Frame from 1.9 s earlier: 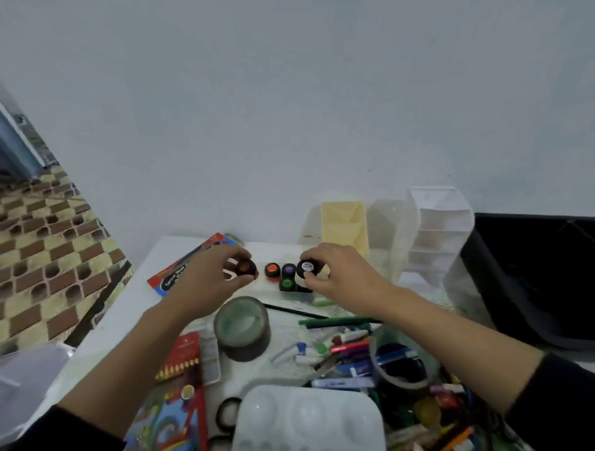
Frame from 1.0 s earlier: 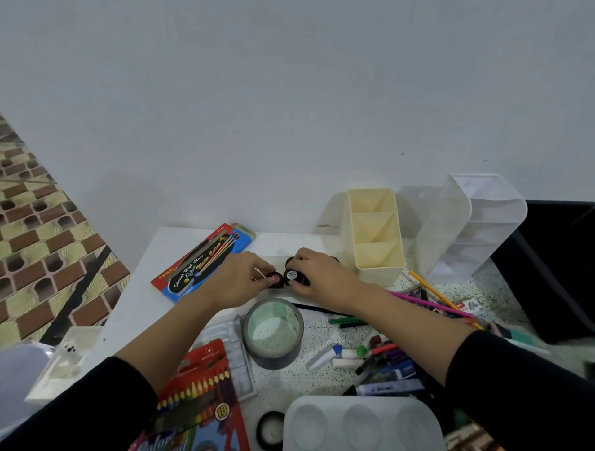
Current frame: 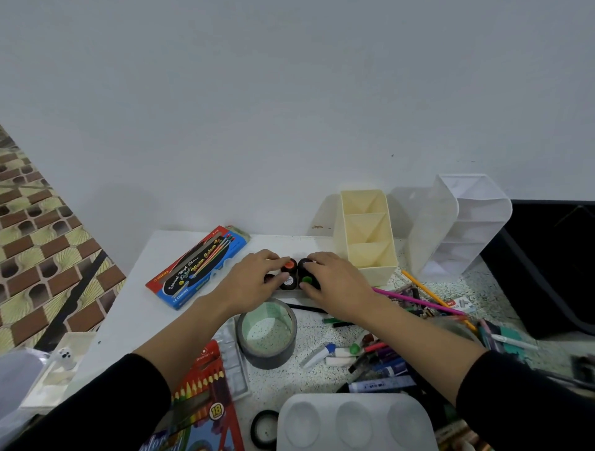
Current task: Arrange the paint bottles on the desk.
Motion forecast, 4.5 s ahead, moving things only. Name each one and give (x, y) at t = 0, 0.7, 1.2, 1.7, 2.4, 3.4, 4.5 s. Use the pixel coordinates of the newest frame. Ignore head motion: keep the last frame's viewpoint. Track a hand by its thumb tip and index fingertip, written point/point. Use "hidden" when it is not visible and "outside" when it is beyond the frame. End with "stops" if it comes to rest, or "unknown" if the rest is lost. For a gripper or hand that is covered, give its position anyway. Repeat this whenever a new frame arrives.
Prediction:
teal paint bottle: hidden hidden hidden (463, 418) (444, 409) (408, 369) (255, 261)
ochre yellow paint bottle: (473, 407) (473, 407) (473, 407) (473, 407) (473, 407) (469, 400) (279, 254)
black tape roll: (447, 359) (447, 359) (447, 359) (439, 354) (480, 317) (474, 313) (474, 313)
left hand: (288, 272)/(291, 258) (293, 275)/(291, 262) (358, 313)/(357, 315) (415, 388)/(402, 389) (462, 419)/(437, 393) (431, 389)/(420, 365) (259, 271)/(259, 258)
right hand: (300, 281)/(303, 266) (304, 282)/(306, 273) (392, 273)/(390, 278) (453, 329)/(455, 337) (509, 294)/(505, 292) (462, 403)/(469, 383) (276, 259)/(272, 250)

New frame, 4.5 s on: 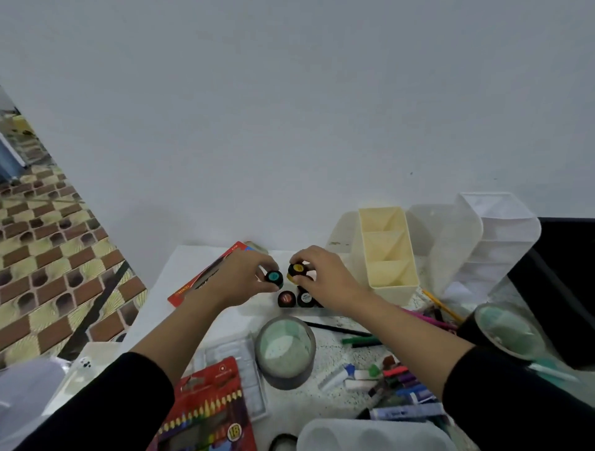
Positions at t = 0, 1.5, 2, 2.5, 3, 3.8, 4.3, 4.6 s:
ochre yellow paint bottle: (297, 271) (287, 280) stops
purple paint bottle: (485, 394) (485, 394) (485, 394) (478, 392) (489, 372) (259, 297) (248, 288) (249, 293)
red paint bottle: (519, 429) (519, 429) (519, 429) (521, 429) (515, 391) (344, 296) (274, 283) (273, 286)
left hand: (277, 288)/(277, 274) (277, 275)/(282, 260) (417, 329)/(408, 334) (493, 405)/(498, 370) (506, 385)/(486, 356) (253, 295)/(271, 288) (255, 290)/(253, 286) (257, 297)/(258, 293)
right hand: (294, 276)/(290, 267) (312, 266)/(303, 262) (441, 299)/(444, 311) (536, 428)/(530, 411) (535, 421)/(530, 400) (328, 309)/(325, 299) (268, 292)/(269, 278) (270, 296)/(267, 285)

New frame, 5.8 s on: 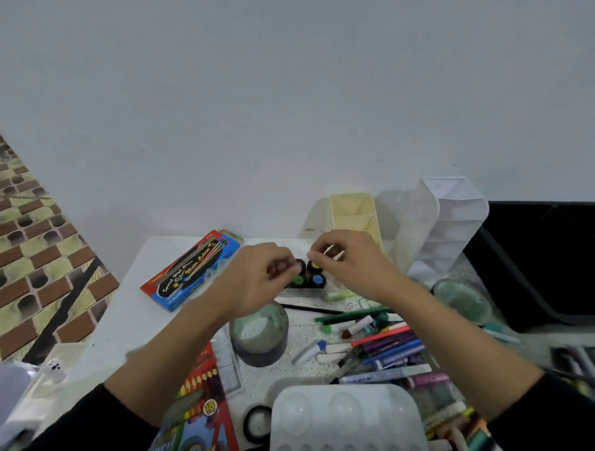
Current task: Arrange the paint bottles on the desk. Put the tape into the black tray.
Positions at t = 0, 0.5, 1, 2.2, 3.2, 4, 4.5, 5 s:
black tape roll: (459, 304) (457, 309) (494, 267) (499, 271) (475, 306) outside outside outside
bunch of colored pens and markers: (379, 346) (379, 346) (386, 331) (367, 318) (363, 312) (351, 316) stops
left hand: (301, 267)/(294, 274) (413, 332)/(409, 316) (421, 344)/(410, 317) (399, 322)/(399, 306) (387, 328)/(390, 309) (575, 299)/(565, 299) outside/(583, 304) (571, 280)/(563, 276)
right hand: (308, 252)/(313, 261) (460, 323)/(459, 315) (507, 279)/(496, 253) (505, 272)/(508, 255) (479, 316)/(488, 304) outside outside outside

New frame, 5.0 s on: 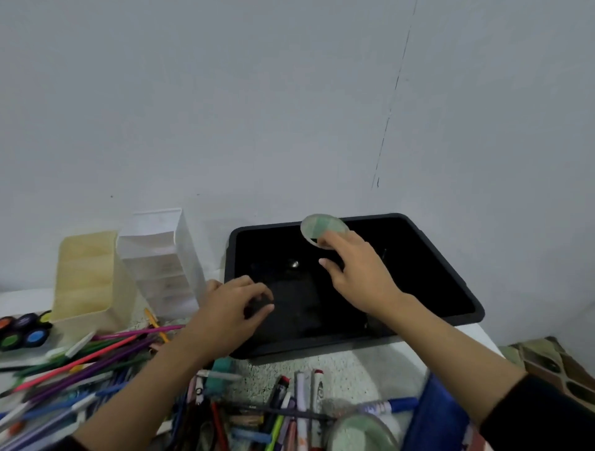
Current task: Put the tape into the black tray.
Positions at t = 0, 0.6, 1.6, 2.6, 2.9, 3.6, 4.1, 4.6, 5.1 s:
black tape roll: (324, 239) (352, 246) (349, 251) stops
black tape roll: outside outside outside outside (34, 393) (211, 339) (365, 269) (380, 285) (377, 292)
thin dark tape roll: outside outside outside outside outside (256, 426) (424, 277) (421, 288) (421, 295)
left hand: (273, 304)/(272, 301) (351, 300)/(358, 275) (246, 322)/(249, 325) outside (7, 415)/(37, 396) (207, 347)/(225, 332) (367, 290)/(381, 283) (389, 305)/(396, 292) (389, 310)/(383, 309)
right hand: (323, 261)/(319, 247) (358, 263)/(349, 254) (273, 286)/(276, 290) (40, 400)/(32, 406) (128, 446)/(134, 438) (255, 373)/(252, 372) (434, 253)/(426, 249) (423, 270)/(406, 270) (427, 281)/(408, 283)

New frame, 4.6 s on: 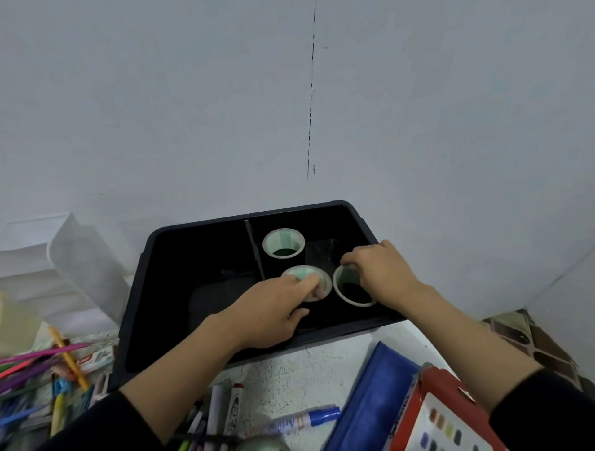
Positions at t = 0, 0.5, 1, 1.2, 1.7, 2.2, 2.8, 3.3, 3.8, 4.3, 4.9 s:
black tape roll: (284, 247) (284, 247) (284, 247) (284, 247) (284, 247) (284, 247) (284, 247) (286, 246) (289, 254) (294, 261) (294, 263)
black tape roll: (306, 286) (307, 293) (311, 304) (309, 300) (311, 302) (304, 304) stops
thin dark tape roll: (355, 285) (356, 293) (356, 301) (354, 299) (353, 297) (354, 294) (358, 291) stops
left hand: (309, 310)/(318, 295) (313, 314)/(311, 312) (332, 319)/(299, 333) (327, 319)/(298, 332) (327, 319)/(317, 321) (276, 259)/(276, 252) (273, 239)/(267, 230) (271, 242)/(263, 233) (271, 254)/(262, 235) (273, 257)/(263, 238) (241, 331)/(249, 331)
right hand: (359, 265)/(341, 266) (363, 277)/(344, 280) (361, 283)/(344, 281) (355, 286)/(350, 291) (362, 281)/(346, 281) (343, 273)/(325, 265) (279, 283)/(282, 268) (297, 262)/(290, 247) (295, 268)/(288, 270) (291, 273)/(289, 281) (259, 330)/(266, 333)

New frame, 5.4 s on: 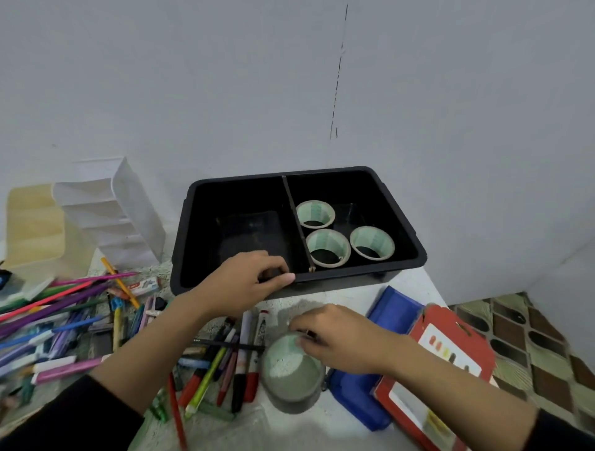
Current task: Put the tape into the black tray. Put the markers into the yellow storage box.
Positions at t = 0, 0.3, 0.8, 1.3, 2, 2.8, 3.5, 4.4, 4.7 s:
black tape roll: (293, 372) (327, 281) (366, 184) (351, 214) (356, 212) stops
white marker with blue cap: (312, 339) (312, 339) (312, 339) (312, 339) (312, 339) (289, 323) (298, 316) (103, 280) (51, 237)
white marker with black cap: (242, 361) (242, 361) (242, 361) (242, 361) (242, 361) (246, 362) (285, 336) (56, 270) (33, 234)
left hand: (293, 274)/(287, 281) (298, 258)/(286, 271) (314, 226)/(304, 204) (314, 228)/(309, 208) (237, 285)/(239, 285) (234, 334)/(275, 320) (256, 331)/(261, 321) outside outside
right hand: (296, 335)/(299, 339) (334, 248)/(329, 255) (390, 170)/(380, 161) (370, 207)/(360, 206) (282, 286)/(292, 296) (306, 326)/(294, 322) (307, 311)/(286, 325) (89, 293)/(63, 268) (10, 233)/(13, 247)

